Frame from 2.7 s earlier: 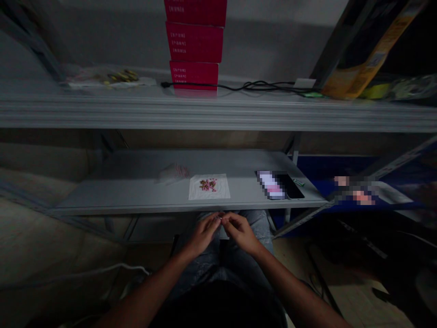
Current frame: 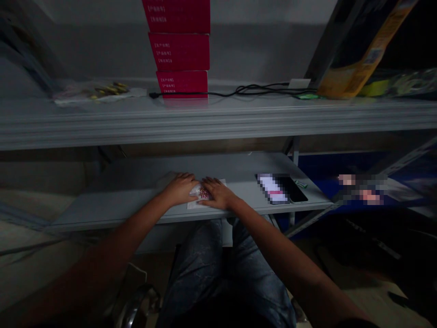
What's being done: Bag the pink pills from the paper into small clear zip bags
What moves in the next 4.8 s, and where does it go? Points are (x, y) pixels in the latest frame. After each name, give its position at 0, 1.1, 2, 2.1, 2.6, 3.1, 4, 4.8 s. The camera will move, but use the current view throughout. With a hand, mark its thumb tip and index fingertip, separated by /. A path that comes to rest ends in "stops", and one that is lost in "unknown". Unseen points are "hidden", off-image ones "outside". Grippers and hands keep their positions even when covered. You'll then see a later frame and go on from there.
small clear zip bag: (195, 190) (186, 181) hidden hidden hidden hidden hidden hidden
stack of clear zip bags: hidden (183, 178) (187, 179) (182, 174) (177, 183) (165, 185) stops
left hand: (198, 197)/(197, 188) (183, 165)/(193, 174) (195, 187)/(195, 180) (187, 179)/(187, 172) (179, 189)/(178, 180) (180, 191)/(172, 173) (221, 253)/(234, 253) (217, 243)/(234, 249)
right hand: (200, 206)/(200, 184) (200, 205)/(200, 188) (200, 205)/(200, 187) (200, 205)/(200, 187) (200, 206)/(200, 186) (211, 189)/(212, 175) (224, 258)/(204, 251) (219, 244)/(204, 253)

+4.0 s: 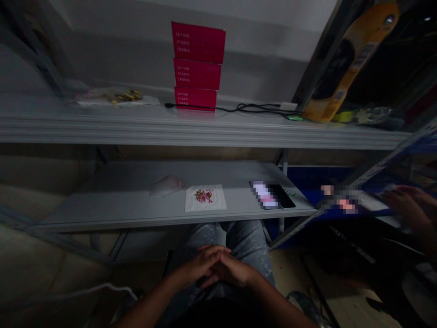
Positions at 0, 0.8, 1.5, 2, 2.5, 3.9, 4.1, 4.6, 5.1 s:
left hand: (218, 253)/(229, 254) (214, 245)/(229, 251) (214, 245)/(229, 252) (214, 244)/(230, 252) (214, 245)/(228, 251) (205, 241)/(211, 239) (175, 203)/(175, 201) (169, 190)/(168, 180) (185, 206)/(187, 194)
right hand: (221, 257)/(200, 252) (216, 245)/(200, 254) (215, 244)/(199, 255) (216, 244)/(198, 255) (216, 244)/(198, 254) (211, 265)/(203, 249) (211, 262)/(206, 252) (212, 253)/(206, 247) (208, 228)/(205, 210)

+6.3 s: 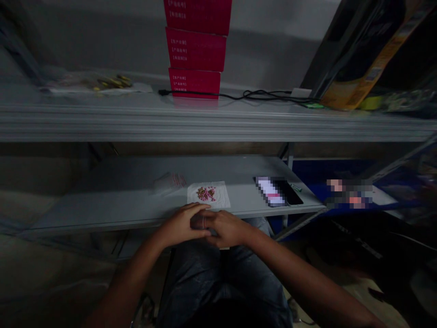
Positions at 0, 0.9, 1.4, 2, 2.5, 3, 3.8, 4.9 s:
small clear zip bag: (200, 220) (182, 196) (188, 199) (192, 201) (190, 201) (191, 201) (190, 201) (189, 195)
left hand: (206, 233)/(212, 209) (191, 196)/(191, 195) (196, 201)/(196, 197) (199, 204)/(198, 198) (199, 204)/(197, 198) (199, 204)/(198, 198) (198, 204)/(198, 197) (185, 186)/(196, 189)
right hand: (207, 239)/(193, 231) (218, 187)/(215, 185) (217, 184)/(214, 184) (218, 192)/(216, 191) (217, 191)/(216, 191) (217, 190)/(215, 190) (217, 197)/(217, 198) (215, 188)/(212, 188)

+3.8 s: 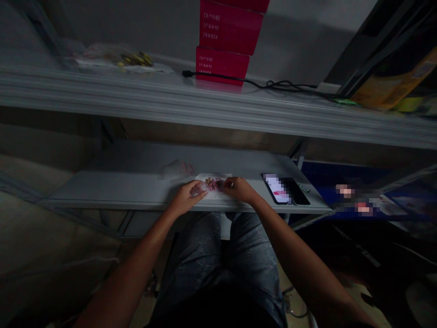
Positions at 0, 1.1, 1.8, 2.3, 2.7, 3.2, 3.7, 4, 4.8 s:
left hand: (206, 192)/(206, 186) (195, 174)/(205, 177) (197, 177)/(208, 179) stops
right hand: (224, 188)/(224, 189) (223, 179)/(219, 179) (216, 171)/(212, 171) (223, 183)/(219, 182) (223, 184)/(221, 183) (221, 171)/(218, 172) (225, 179)/(222, 179) (223, 183)/(219, 182) (225, 185)/(221, 186)

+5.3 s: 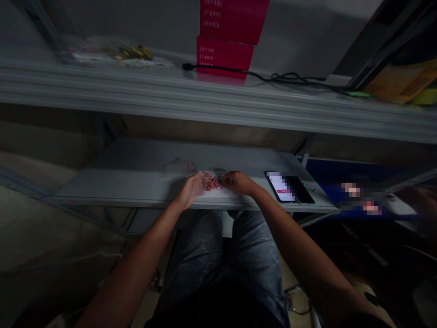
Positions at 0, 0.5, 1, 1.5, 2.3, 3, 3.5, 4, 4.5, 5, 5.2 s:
small clear zip bag: (203, 182) (201, 182) (206, 183) (218, 202) (227, 218) (228, 218) (231, 211) (229, 215) (230, 220) stops
left hand: (198, 176)/(208, 178) (199, 175)/(209, 177) (203, 178)/(212, 182) (212, 189)/(226, 194) (228, 216)/(228, 208) (227, 218)/(228, 211) (223, 210)/(222, 204) (223, 212)/(221, 206) (226, 219)/(229, 215) stops
right hand: (225, 185)/(221, 184) (229, 186)/(225, 187) (215, 175)/(212, 174) (227, 198)/(226, 199) (237, 213)/(234, 217) (232, 218)/(231, 221) (240, 210)/(238, 214) (236, 214)/(235, 215) (231, 219)/(230, 219) stops

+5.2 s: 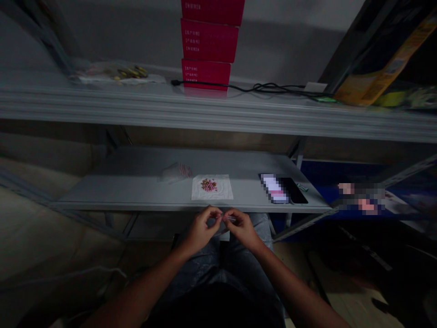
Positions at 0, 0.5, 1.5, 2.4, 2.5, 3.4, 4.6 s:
small clear zip bag: (222, 221) (222, 219) (223, 222) (221, 210) (221, 207) (232, 166) (241, 169)
small clear zip bag: hidden hidden hidden hidden hidden (181, 169) (196, 183)
left hand: (218, 220)/(221, 217) (217, 216)/(219, 211) (219, 218)/(220, 217) (211, 207)/(211, 206) (209, 204)/(208, 202) (183, 173)/(182, 164) (202, 184)/(203, 179)
right hand: (223, 220)/(223, 219) (225, 217)/(225, 218) (224, 219)/(224, 221) (232, 212)/(232, 213) (234, 204)/(234, 205) (232, 167)/(230, 164) (217, 188)/(216, 188)

